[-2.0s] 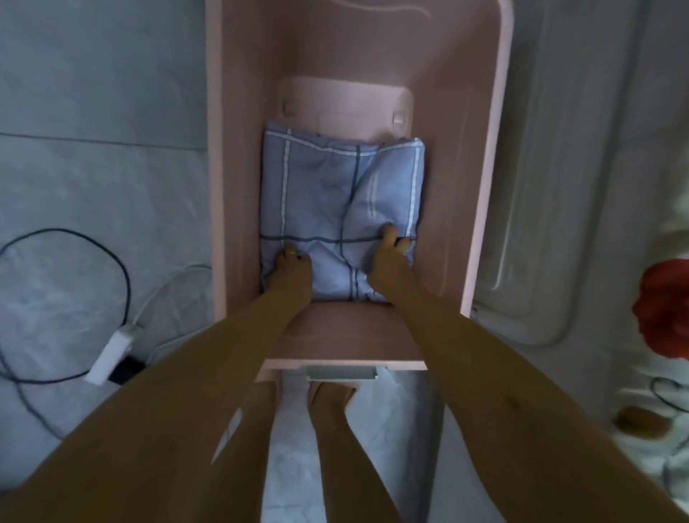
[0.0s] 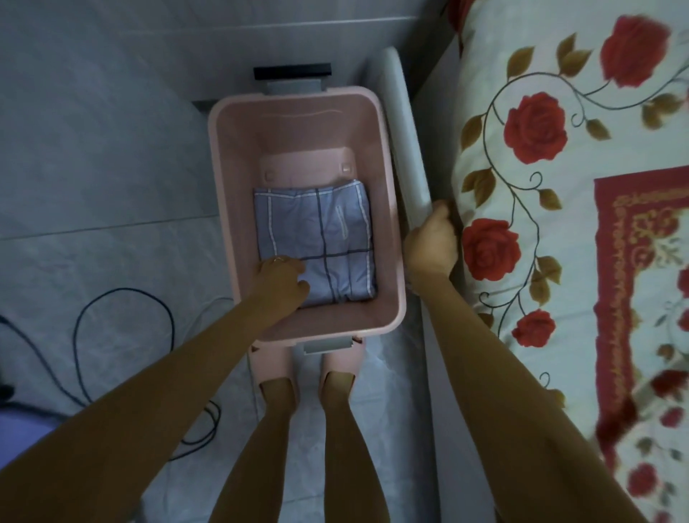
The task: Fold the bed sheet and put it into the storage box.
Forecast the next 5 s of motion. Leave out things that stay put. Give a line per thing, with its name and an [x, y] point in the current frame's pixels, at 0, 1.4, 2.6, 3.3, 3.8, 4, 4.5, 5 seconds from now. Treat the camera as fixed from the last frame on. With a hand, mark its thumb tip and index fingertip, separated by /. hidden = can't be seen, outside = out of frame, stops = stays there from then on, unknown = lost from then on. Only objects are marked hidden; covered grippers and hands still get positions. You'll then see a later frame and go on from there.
white plastic storage box lid: [403, 162] [448, 157] [309, 215] [314, 217] [306, 210] stops
left hand: [301, 279]/[299, 263] [303, 340]/[317, 355] [257, 281]/[224, 266] [280, 286]/[226, 277] [276, 279]/[219, 276] stops
right hand: [427, 227]/[439, 208] [573, 274]/[678, 185] [383, 248]/[398, 233] [383, 253]/[408, 226] [267, 112]/[289, 64] [269, 112]/[281, 81] [279, 102]/[275, 87] [282, 101]/[281, 87]

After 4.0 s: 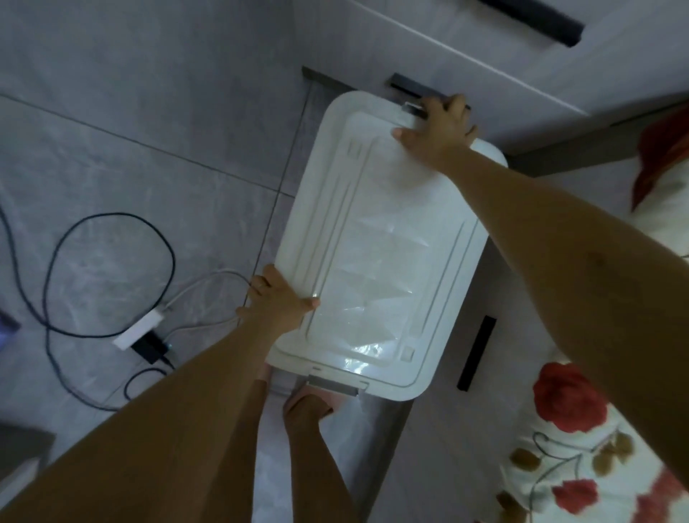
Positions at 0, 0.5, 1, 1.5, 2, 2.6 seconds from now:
right hand: [396, 128]/[420, 101] [409, 123]/[409, 102] [413, 123]/[415, 106] [385, 313]/[382, 320] [369, 363]/[361, 362] [345, 370]/[345, 368]

